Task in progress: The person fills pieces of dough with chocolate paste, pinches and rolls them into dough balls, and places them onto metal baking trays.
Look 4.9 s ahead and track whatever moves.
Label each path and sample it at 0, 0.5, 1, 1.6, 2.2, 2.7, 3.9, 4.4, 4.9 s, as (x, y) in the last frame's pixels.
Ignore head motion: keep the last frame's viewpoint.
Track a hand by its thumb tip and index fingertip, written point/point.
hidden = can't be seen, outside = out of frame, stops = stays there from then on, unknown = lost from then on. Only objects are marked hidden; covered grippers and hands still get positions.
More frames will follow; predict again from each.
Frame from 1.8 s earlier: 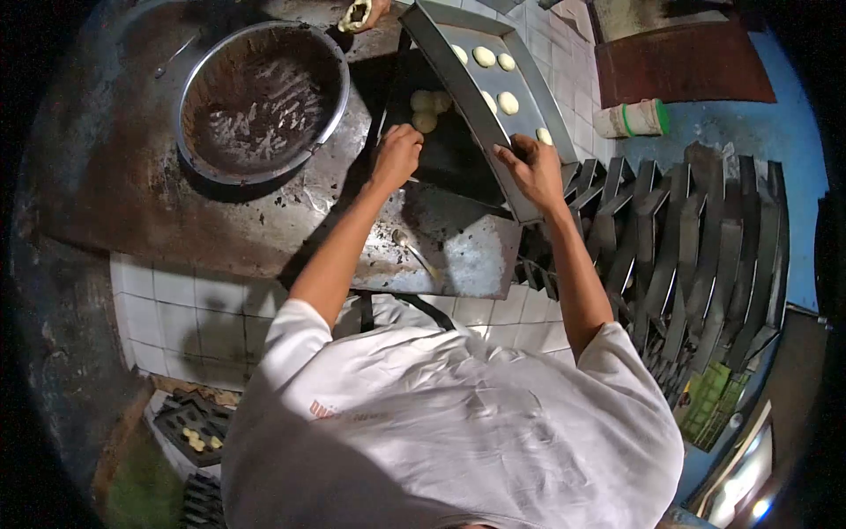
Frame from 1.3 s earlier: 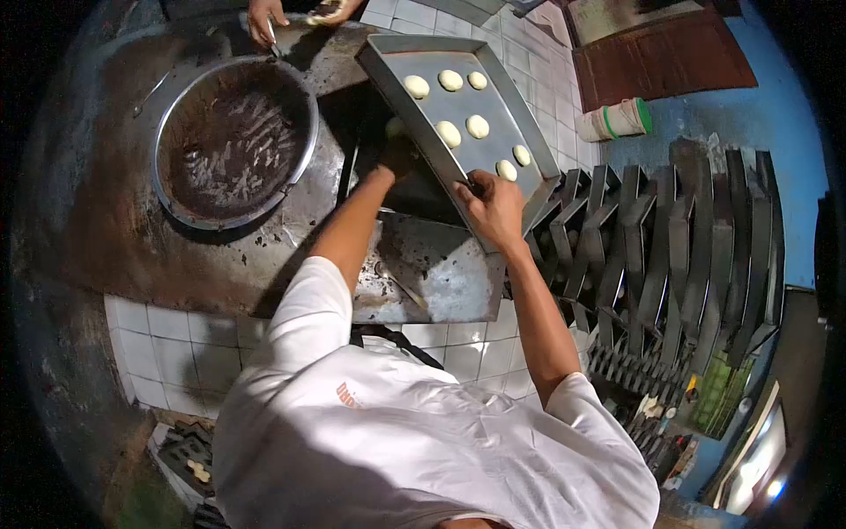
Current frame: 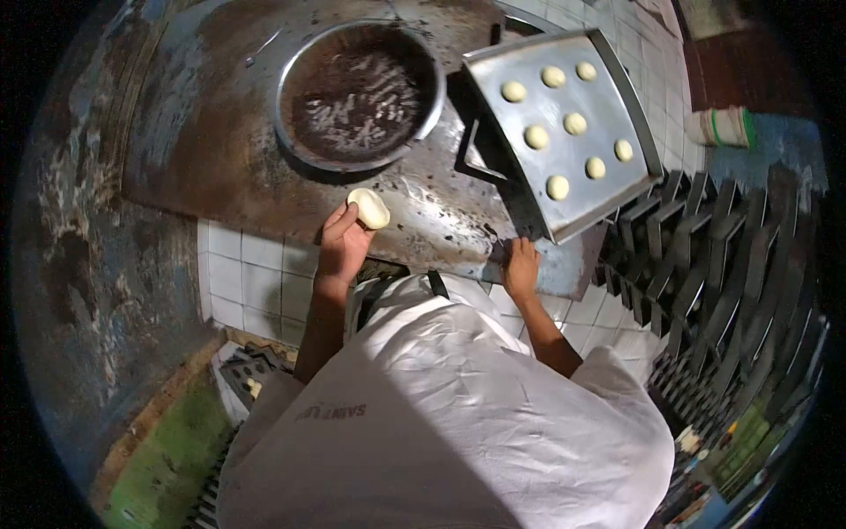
metal spoon: (500, 242) (331, 94) (331, 117) (471, 240) hidden hidden (511, 246) stops
round dough piece: (369, 208) (258, 205) (251, 192) (415, 182) (489, 232) (453, 230) (353, 245) (347, 245) (399, 243)
left hand: (347, 202)/(365, 191) (234, 199)/(246, 192) (223, 189)/(233, 181) (378, 166)/(411, 160) (492, 236)/(499, 223) (465, 272)/(459, 234) (286, 292)/(317, 285) (285, 294)/(304, 284) (373, 255)/(389, 263)
right hand: (508, 260)/(512, 248) (343, 98)/(340, 94) (332, 113)/(340, 120) (478, 243)/(482, 241) (511, 273)/(513, 228) (486, 271)/(486, 246) (334, 296)/(340, 285) (308, 309)/(317, 294) (385, 289)/(396, 264)

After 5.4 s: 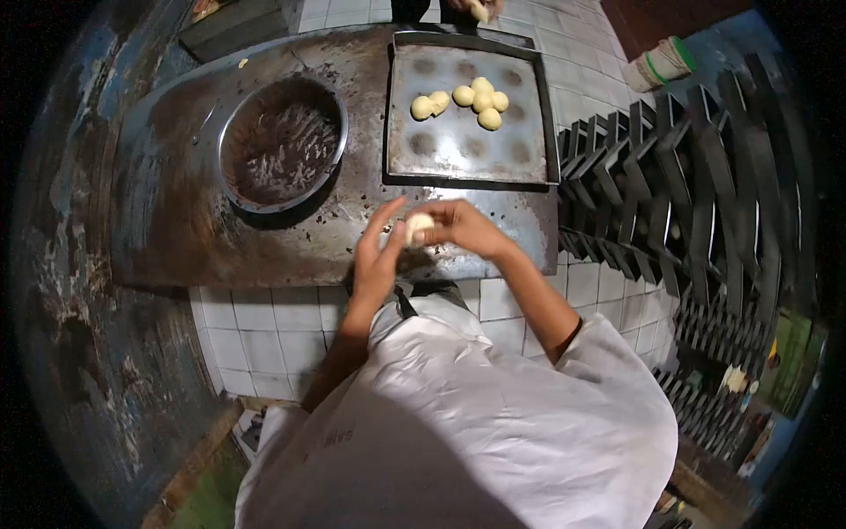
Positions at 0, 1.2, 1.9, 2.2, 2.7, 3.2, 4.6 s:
metal spoon: (458, 238) (458, 238) (455, 236) (454, 235) (284, 152) (280, 158) hidden
round dough piece: (418, 230) (421, 142) stops
round dough piece: (489, 119) (495, 122) (423, 213) (323, 227) (230, 242) (221, 258) (421, 239)
left hand: (398, 223)/(405, 206) (395, 214)/(395, 211) (410, 196)/(426, 189) (292, 222)/(312, 212) (216, 248)/(220, 233) (204, 265)/(208, 252) (412, 246)/(410, 224)
right hand: (418, 232)/(410, 222) (505, 128)/(502, 118) (432, 186)/(419, 191) (452, 241)/(455, 228) (287, 156)/(282, 150) (278, 156)/(285, 153) (435, 261)/(421, 225)

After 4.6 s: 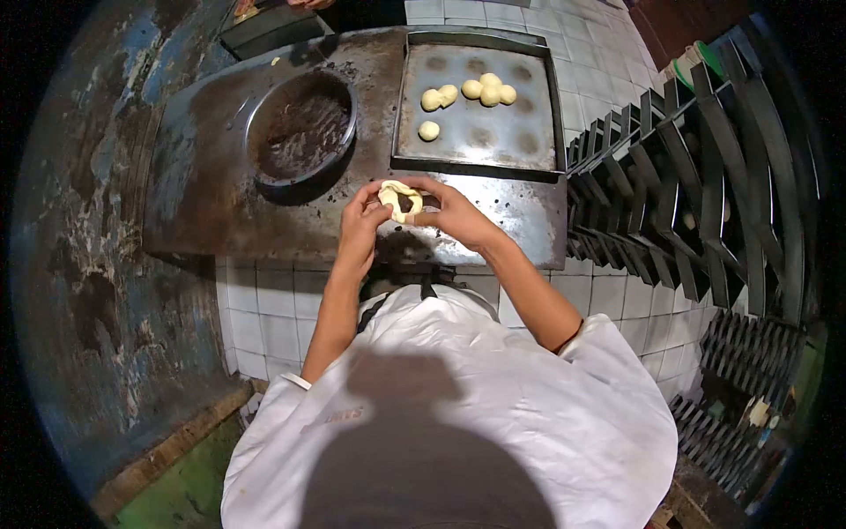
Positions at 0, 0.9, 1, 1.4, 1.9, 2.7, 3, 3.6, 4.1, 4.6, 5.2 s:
metal spoon: hidden (473, 227) (473, 227) (473, 227) (473, 227) (473, 227) (473, 227) (473, 227) (473, 227) (473, 227) (438, 199)
round dough piece: (400, 201) (268, 213) (268, 206) (254, 212) (244, 215) (371, 185) (438, 195) (472, 127) (480, 139) stops
round dough piece: (490, 97) (490, 97) (490, 97) (490, 97) (490, 97) (490, 97) (490, 97) (490, 97) (489, 97) (496, 104) (418, 177)
left hand: (389, 205)/(391, 186) (229, 223)/(239, 197) (237, 213)/(246, 185) (215, 213)/(228, 198) (212, 220)/(221, 204) (348, 163)/(366, 161) (420, 169)/(437, 165) (325, 239)/(329, 236) (323, 237)/(326, 235) (433, 123)/(431, 113) (397, 153)/(420, 154)
right hand: (407, 217)/(399, 185) (251, 210)/(258, 200) (251, 215)/(259, 205) (236, 210)/(231, 197) (237, 228)/(220, 212) (366, 174)/(378, 155) (439, 192)/(430, 182) (460, 121)/(457, 106) (484, 98)/(489, 87) (508, 89)/(498, 88) (452, 144)/(425, 158)

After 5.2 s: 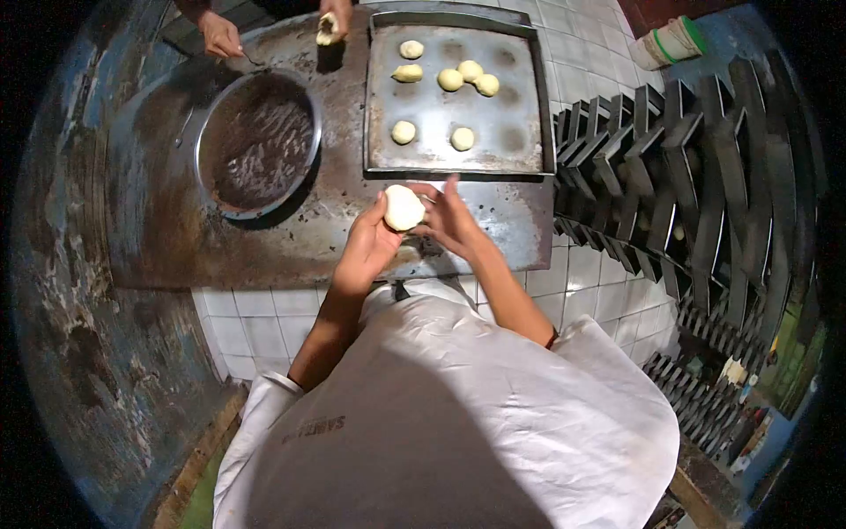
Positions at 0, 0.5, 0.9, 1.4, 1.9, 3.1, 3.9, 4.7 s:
metal spoon: (422, 215) (387, 194) (269, 132) (254, 172) (370, 227) (477, 232) stops
round dough piece: (403, 208) (266, 241) (216, 255) (215, 245) (310, 218) (337, 261) (249, 296) (263, 301)
left hand: (380, 192)/(406, 190) (237, 223)/(247, 220) (186, 253)/(196, 246) (187, 247)/(196, 239) (271, 214)/(288, 203) (328, 268)/(306, 245) (218, 300)/(231, 287) (236, 302)/(250, 291)
right hand: (443, 175)/(412, 191) (376, 207)/(381, 201) (259, 138)/(257, 132) (241, 174)/(241, 176) (366, 240)/(372, 238) (355, 286)/(343, 261) (259, 314)/(243, 298) (251, 313)/(255, 300)

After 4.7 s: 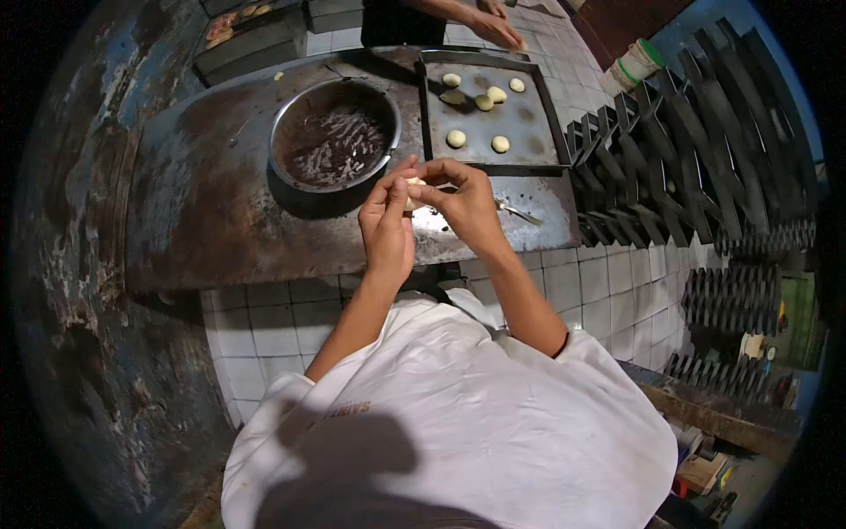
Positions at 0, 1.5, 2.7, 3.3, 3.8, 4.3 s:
metal spoon: (518, 213) (518, 213) (518, 213) (462, 163) (333, 137) (341, 154)
round dough piece: (412, 193) (538, 140) stops
round dough piece: (497, 95) (497, 95) (467, 194) (379, 205) (297, 248) (324, 206)
left hand: (398, 178)/(413, 171) (426, 210)/(424, 208) (485, 151)/(496, 153) (349, 180)/(359, 175) (257, 239)/(265, 232) (286, 190)/(295, 182)
right hand: (413, 188)/(416, 180) (521, 125)/(528, 110) (494, 156)/(489, 173) (478, 178)/(473, 163) (336, 137)/(334, 134) (351, 147)/(359, 149)

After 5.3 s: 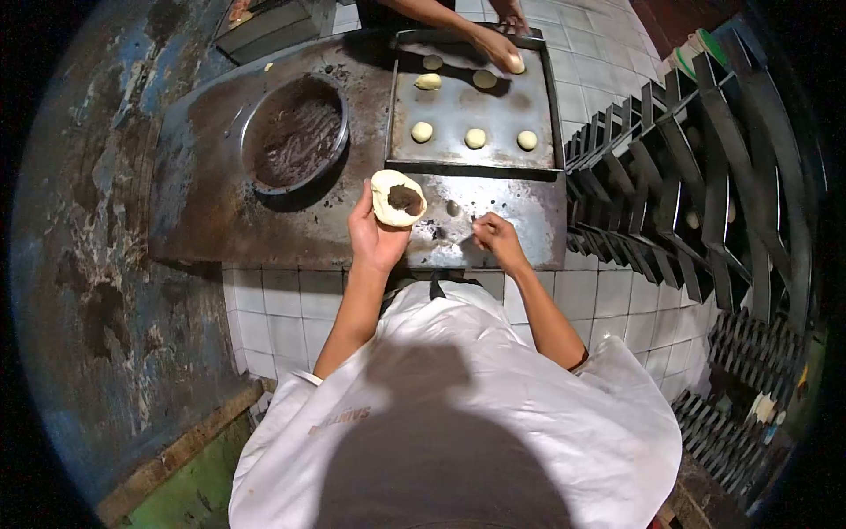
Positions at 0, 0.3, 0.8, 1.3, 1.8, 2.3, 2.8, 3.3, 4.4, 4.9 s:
metal spoon: (465, 221) (481, 230) stops
round dough piece: (398, 198) (407, 209) (376, 205) (262, 204) (230, 205) (231, 218) (246, 216) (353, 174) (473, 82) (474, 83)
left hand: (363, 183)/(387, 174) (359, 189)/(402, 180) (366, 226)/(365, 195) (223, 210)/(245, 184) (213, 203)/(218, 184) (215, 216)/(225, 197) (235, 200)/(248, 195) (345, 147)/(363, 161) (343, 223)/(348, 223) (369, 148)/(372, 147)
right hand: (472, 229)/(474, 234) (461, 206)/(464, 196) (381, 225)/(368, 186) (272, 218)/(262, 192) (235, 229)/(219, 205) (229, 226)/(225, 199) (252, 210)/(255, 206) (359, 173)/(366, 157) (455, 77)/(463, 62) (424, 79)/(422, 77)

